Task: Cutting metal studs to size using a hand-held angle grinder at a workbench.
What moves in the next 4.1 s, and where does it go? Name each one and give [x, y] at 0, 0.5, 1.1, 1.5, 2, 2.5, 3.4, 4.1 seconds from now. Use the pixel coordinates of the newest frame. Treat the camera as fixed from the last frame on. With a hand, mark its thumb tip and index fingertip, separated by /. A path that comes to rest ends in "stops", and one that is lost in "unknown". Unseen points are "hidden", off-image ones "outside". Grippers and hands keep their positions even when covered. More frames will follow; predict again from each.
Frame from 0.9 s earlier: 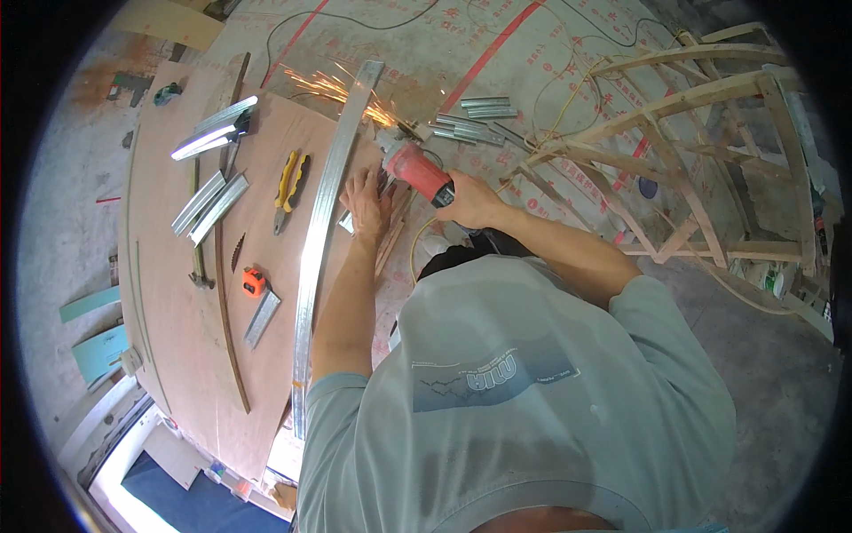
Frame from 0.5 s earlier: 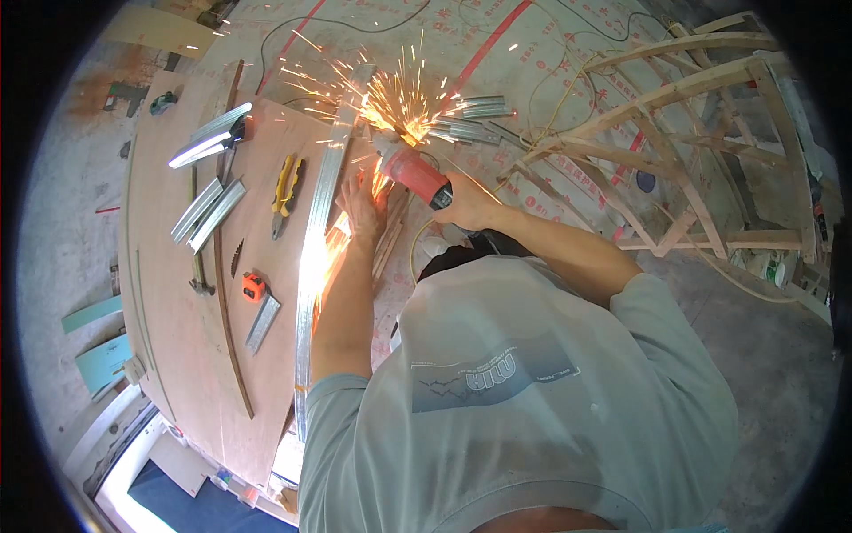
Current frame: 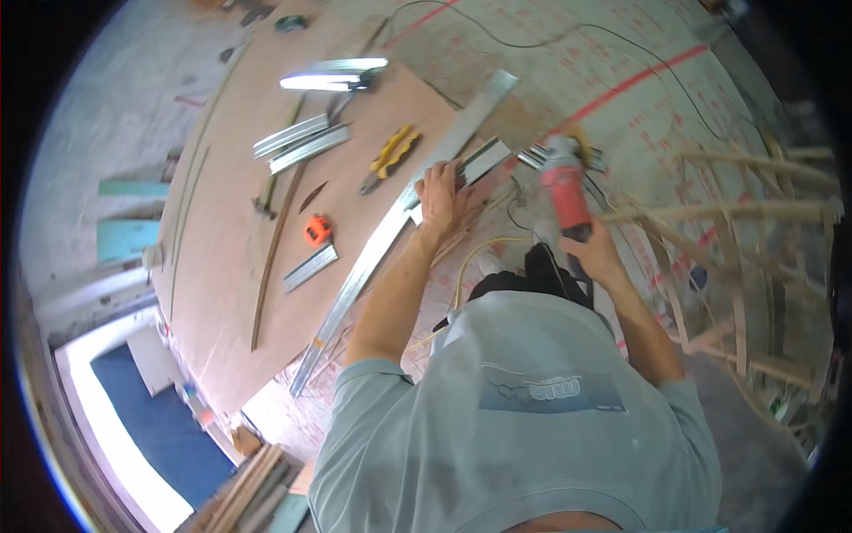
red angle grinder: [567, 189] [592, 191] [513, 157] [484, 165] [486, 167] [488, 169] [496, 179] [498, 180]
long silver metal stud: [394, 223] [394, 223] [425, 200] [431, 198] [430, 199] [427, 203] stops
short silver metal stud piece: [463, 175] [315, 150] stops
left hand: [465, 189]/[451, 162] [393, 172]/[372, 147] [447, 209]/[442, 179] [461, 175]/[444, 155] [472, 172]/[460, 164] [473, 174]/[458, 165] [479, 182]/[460, 162] [480, 185]/[457, 161]
right hand: [560, 242]/[571, 223] [584, 238]/[593, 225] [527, 213]/[538, 183] [501, 214]/[515, 193] [502, 216]/[513, 192] [504, 218]/[517, 191] [506, 227]/[522, 205] [507, 231]/[519, 208]

